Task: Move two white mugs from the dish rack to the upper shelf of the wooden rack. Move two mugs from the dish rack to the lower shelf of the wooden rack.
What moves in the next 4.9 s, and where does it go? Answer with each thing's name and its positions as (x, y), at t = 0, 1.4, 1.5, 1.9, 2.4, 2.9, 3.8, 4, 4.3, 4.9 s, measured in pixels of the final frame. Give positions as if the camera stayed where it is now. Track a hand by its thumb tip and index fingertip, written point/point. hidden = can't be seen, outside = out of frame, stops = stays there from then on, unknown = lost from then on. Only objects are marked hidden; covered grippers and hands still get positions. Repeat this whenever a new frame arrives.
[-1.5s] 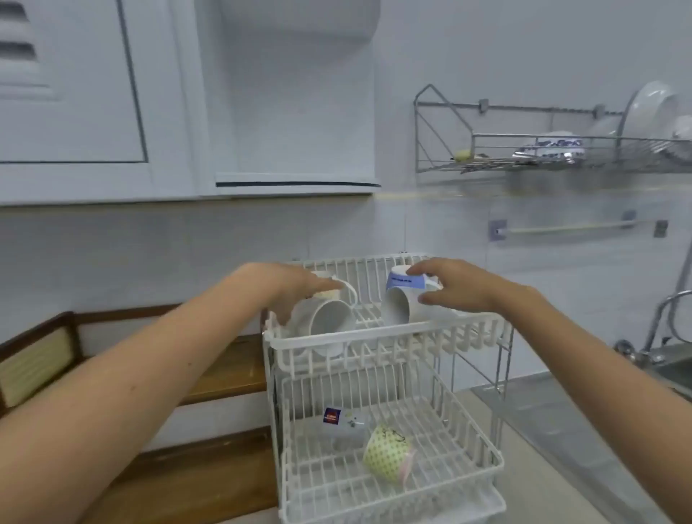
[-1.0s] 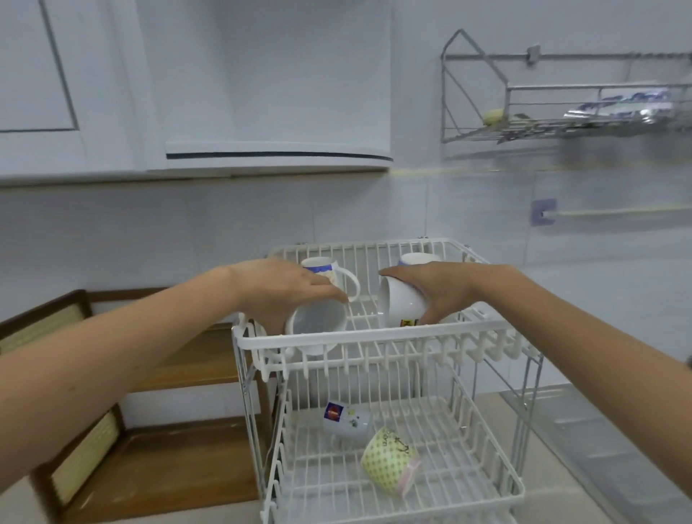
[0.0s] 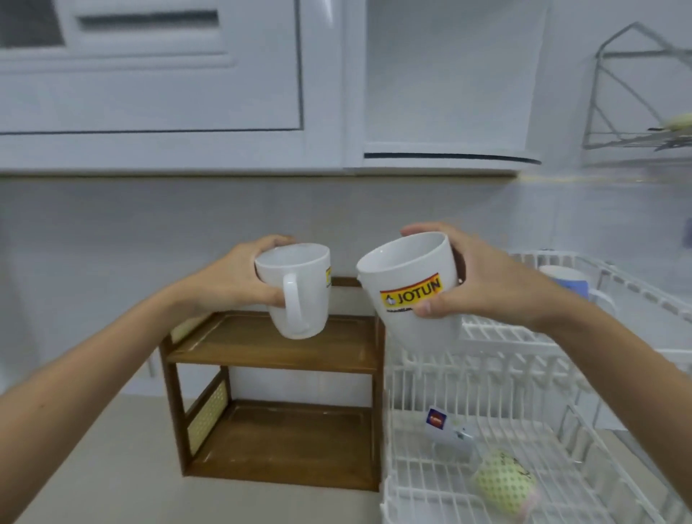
white Jotun mug: (295, 290) (233, 311) stops
white Jotun mug: (413, 292) (281, 311) stops
cream Paris mug: (446, 287) (446, 287) (446, 287) (446, 287) (446, 287) (446, 287) (449, 294) (461, 277) (410, 238) (192, 438)
blue cartoon mug: (564, 285) (564, 285) (564, 285) (564, 285) (564, 285) (564, 285) (551, 305) (568, 283) (575, 244) (288, 430)
left hand: (295, 302)/(301, 249) (244, 312)/(233, 288) (242, 313)/(232, 288) (243, 314)/(230, 293) (272, 288)/(279, 258) (433, 279)/(463, 277) (438, 266)/(472, 272) (433, 271)/(473, 241) (415, 285)/(379, 214) (217, 458)/(183, 434)
right hand: (407, 314)/(394, 234) (260, 317)/(297, 281) (261, 318)/(297, 282) (261, 320)/(299, 282) (308, 264)/(322, 239) (535, 294)/(517, 277) (582, 298)/(533, 276) (596, 307)/(566, 249) (520, 278)/(604, 215) (247, 449)/(301, 394)

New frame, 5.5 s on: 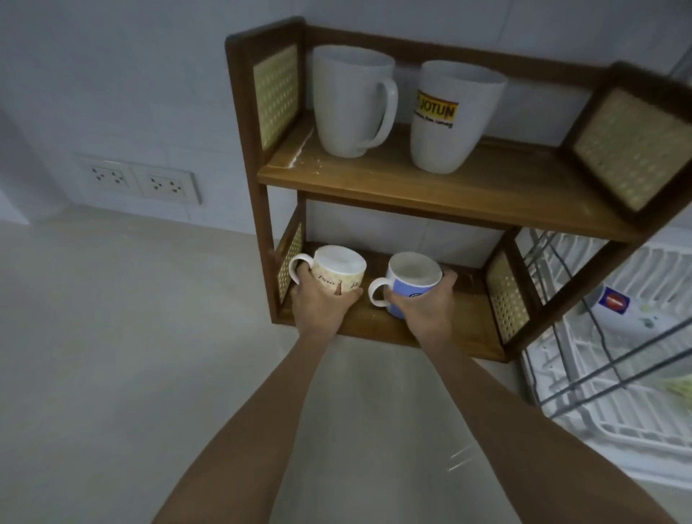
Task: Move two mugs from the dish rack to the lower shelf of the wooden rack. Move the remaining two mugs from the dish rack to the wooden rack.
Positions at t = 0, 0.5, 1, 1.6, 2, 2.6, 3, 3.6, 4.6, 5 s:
small white mug with blue label: (629, 313) (629, 313) (629, 313) (629, 313) (631, 316) (620, 313) outside (688, 502) (427, 290) (439, 288)
green patterned anchor mug: (680, 387) (680, 387) (680, 387) (680, 387) (688, 373) (674, 370) outside outside (552, 142) (567, 135)
left hand: (362, 288)/(310, 265) (354, 281)/(298, 262) (339, 315)/(328, 289) outside (660, 311)/(585, 299) (645, 302)/(584, 300) outside outside/(686, 442) (455, 296)/(411, 249) (464, 294)/(422, 251)
right hand: (382, 288)/(431, 268) (381, 291)/(428, 270) (416, 323)/(432, 292) outside outside (683, 411)/outside outside outside (510, 145)/(590, 119) (537, 159)/(608, 123)

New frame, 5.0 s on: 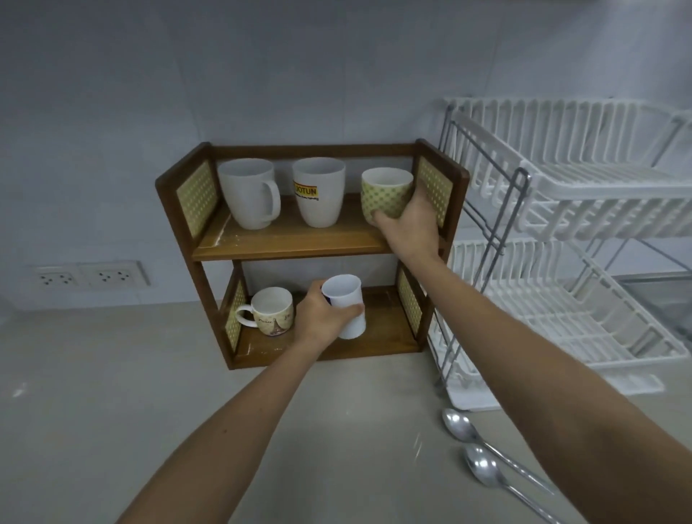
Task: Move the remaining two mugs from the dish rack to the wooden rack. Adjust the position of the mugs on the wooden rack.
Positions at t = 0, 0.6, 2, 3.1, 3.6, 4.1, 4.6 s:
small white mug with blue label: (345, 306) (389, 307) (381, 310) stops
left hand: (361, 306)/(330, 282) (405, 309)/(375, 289) (319, 283)/(330, 276) (269, 180)/(256, 149) (269, 181)/(252, 150) (260, 191)/(253, 156) (305, 173)/(287, 138)
right hand: (375, 210)/(411, 182) (362, 435)/(386, 392) (362, 394)/(376, 370) (304, 188)/(319, 165) (306, 184)/(313, 158) (308, 183)/(314, 154) (353, 183)/(367, 161)

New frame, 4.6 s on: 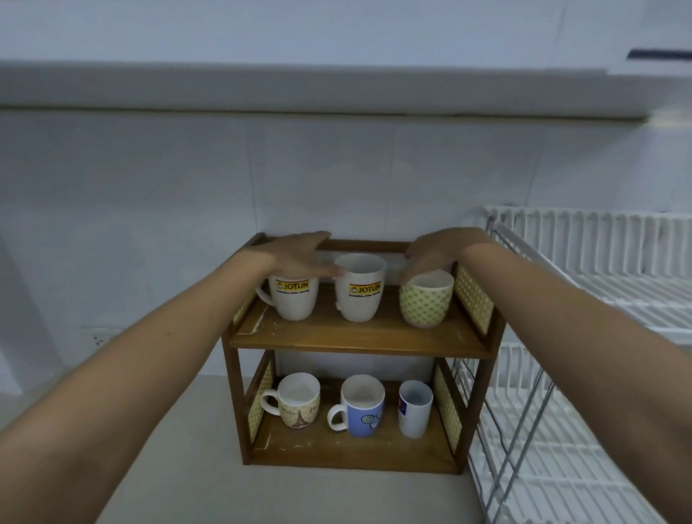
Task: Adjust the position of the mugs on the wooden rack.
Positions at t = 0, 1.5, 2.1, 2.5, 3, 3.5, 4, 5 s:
left hand: (345, 270)/(332, 234) (381, 278)/(372, 244) (305, 401)/(310, 374) (315, 397)/(297, 375) (313, 399)/(305, 367) (375, 413)/(360, 377) (375, 414)/(361, 375) (392, 520)/(391, 493)
right hand: (392, 282)/(407, 258) (417, 302)/(403, 257) (370, 414)/(357, 380) (358, 418)/(349, 375) (344, 408)/(363, 377) (408, 413)/(415, 391) (423, 420)/(406, 388) (433, 497)/(422, 473)

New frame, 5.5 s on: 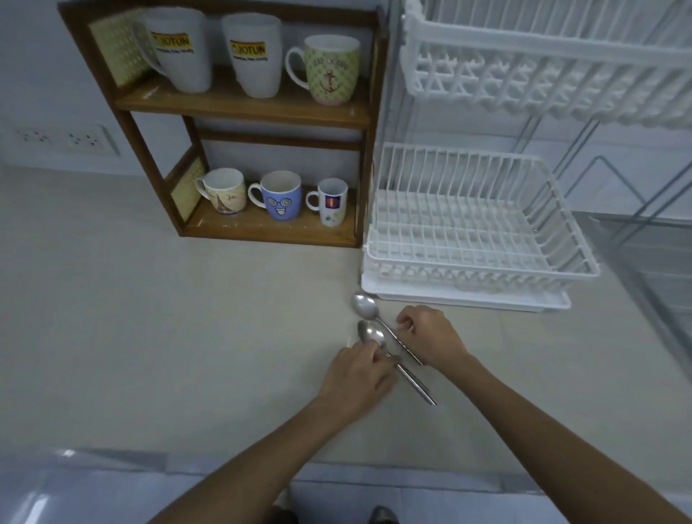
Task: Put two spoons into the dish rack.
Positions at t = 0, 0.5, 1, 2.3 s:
metal spoon: (387, 326) (390, 337) (431, 338) (435, 230)
metal spoon: (397, 363) (338, 354) (372, 347) (398, 237)
left hand: (387, 390)/(391, 372) (338, 368)/(333, 356) (383, 342)/(384, 354) (402, 241)/(399, 240)
right hand: (399, 331)/(398, 325) (405, 356)/(409, 353) (446, 351)/(451, 353) (438, 244)/(444, 245)

